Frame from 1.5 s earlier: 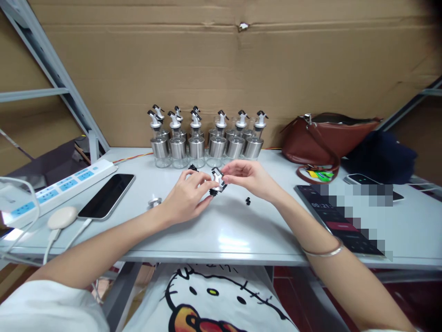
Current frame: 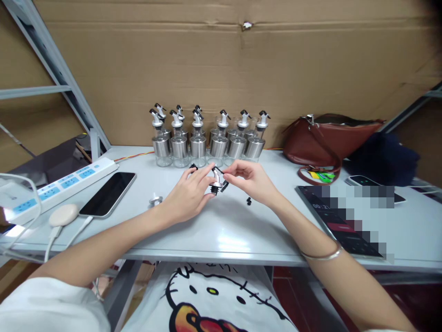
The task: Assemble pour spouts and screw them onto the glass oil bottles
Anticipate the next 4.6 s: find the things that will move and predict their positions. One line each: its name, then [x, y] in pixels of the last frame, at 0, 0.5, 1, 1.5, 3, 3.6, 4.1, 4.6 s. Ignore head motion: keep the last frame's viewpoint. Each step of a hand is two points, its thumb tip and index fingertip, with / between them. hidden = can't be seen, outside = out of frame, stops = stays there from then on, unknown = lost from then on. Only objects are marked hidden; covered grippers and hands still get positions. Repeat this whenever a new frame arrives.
right hand: [223, 176]/[226, 177] [222, 178]/[226, 181] [226, 171]/[228, 174] [224, 175]/[226, 179] [217, 191]/[220, 176] [216, 181]/[223, 175] [213, 182]/[219, 180] [221, 183]/[221, 180]

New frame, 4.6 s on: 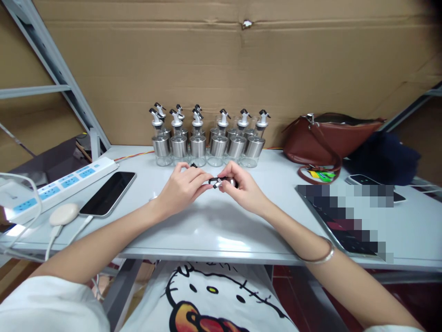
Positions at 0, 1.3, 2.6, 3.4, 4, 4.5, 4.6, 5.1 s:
silver pour spout with black lever: [222, 183] [223, 185] [225, 188] [224, 191] [225, 191] [226, 192] [226, 192] [227, 195]
left hand: [212, 184]/[212, 179] [211, 182]/[208, 189] [215, 187]/[206, 198] [216, 189]/[208, 200] [217, 191]/[207, 203] [220, 191]/[209, 202] [220, 192]/[210, 202] [221, 195]/[211, 205]
right hand: [221, 183]/[221, 179] [216, 188]/[214, 181] [217, 189]/[218, 183] [225, 176]/[219, 183] [231, 173]/[218, 186] [231, 174]/[217, 189] [232, 174]/[218, 188] [236, 175]/[226, 194]

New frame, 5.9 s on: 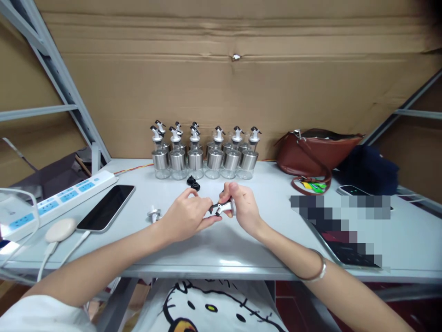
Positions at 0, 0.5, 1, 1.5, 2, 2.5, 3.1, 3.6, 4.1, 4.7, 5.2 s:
silver pour spout with black lever: [222, 208] [247, 183] [262, 175] [261, 177] [264, 173] [255, 168] [240, 183] [235, 184] [237, 185] [235, 186] [234, 193]
glass oil bottle with steel sleeve: hidden hidden [211, 150] [207, 70] [205, 189] [224, 229] [223, 234] stops
left hand: [221, 219]/[208, 215] [201, 153]/[205, 151] [209, 138]/[221, 134] [217, 26]/[208, 25] [222, 96]/[207, 128] [251, 204]/[234, 195] [254, 218]/[255, 183] [257, 216]/[240, 206] [261, 213]/[242, 211] [250, 207]/[243, 213] [234, 187]/[234, 215]
right hand: [230, 181]/[224, 205] [271, 155]/[249, 181] [287, 144]/[265, 171] [284, 145]/[264, 171] [267, 162]/[269, 167] [257, 181]/[247, 163] [232, 223]/[239, 169] [228, 221]/[222, 191] [230, 220]/[219, 197] [230, 220]/[222, 195] [220, 206]/[231, 172]

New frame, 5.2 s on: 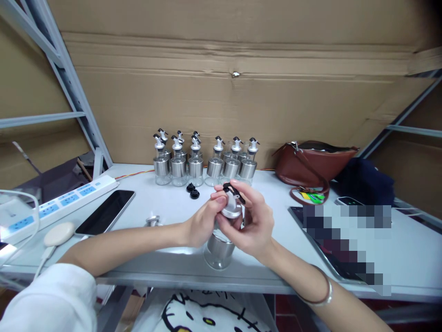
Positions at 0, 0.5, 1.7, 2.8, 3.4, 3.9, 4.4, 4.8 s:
silver pour spout with black lever: [232, 202] [233, 179] hidden [215, 137] stops
glass oil bottle with steel sleeve: [221, 244] [231, 220] hidden [212, 157] stops
silver spout body: [153, 220] [153, 220] [153, 220] [153, 220] [153, 220] [153, 220] [161, 226] [204, 217]
left hand: [233, 196]/[233, 224] [223, 183]/[242, 185] [241, 301]/[262, 268] [267, 312]/[270, 289] [286, 331]/[246, 325] outside [154, 224]/[160, 230] [203, 214]/[199, 219]
right hand: [219, 214]/[229, 182] [223, 191]/[229, 158] unknown

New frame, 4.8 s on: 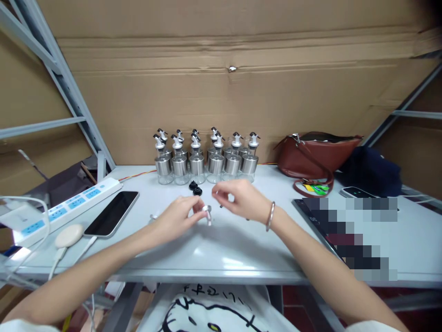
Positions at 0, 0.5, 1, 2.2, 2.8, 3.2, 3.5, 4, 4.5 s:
silver spout body: [207, 214] [209, 203] [220, 215] [211, 213] [210, 214] stops
small black spout cap: [247, 215] [247, 215] [247, 215] [244, 216] [216, 201] [215, 201] [215, 203] [213, 206] [212, 207]
left hand: [206, 212]/[203, 216] [210, 209]/[198, 210] [222, 229]/[223, 223] [216, 224]/[213, 218] [216, 225]/[214, 218] [214, 223]/[212, 217] [213, 224]/[213, 218] [209, 225]/[210, 221] [213, 225]/[212, 220]
right hand: [215, 197]/[215, 199] [213, 206]/[217, 208] [223, 214]/[229, 219] [246, 220]/[240, 217] [218, 202]/[213, 198] [215, 205]/[212, 199] [216, 207]/[213, 201] [214, 211]/[215, 207] [212, 212]/[214, 208]

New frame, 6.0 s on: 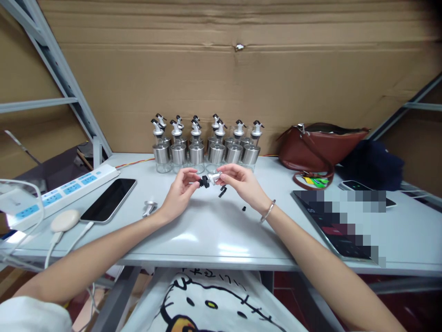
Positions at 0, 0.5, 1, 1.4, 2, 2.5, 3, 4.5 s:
silver spout body: [214, 178] [214, 180] [212, 184] [210, 187] [210, 192] [209, 194] [208, 195] [208, 189]
black rubber stopper: [204, 182] [205, 183] [205, 185] [203, 187] [203, 193] [203, 194] [202, 195] [204, 189]
left hand: [200, 182]/[195, 173] [203, 189]/[200, 182] [201, 188]/[201, 183] [205, 194]/[202, 186] [203, 196]/[205, 194] [203, 197]/[204, 199] [202, 197]/[205, 199] [202, 189]/[199, 193]
right hand: [218, 175]/[218, 172] [216, 181]/[218, 174] [216, 187]/[218, 181] [214, 189]/[215, 186] [211, 196]/[215, 189] [210, 200]/[214, 194] [206, 199]/[213, 195] [207, 190]/[202, 183]

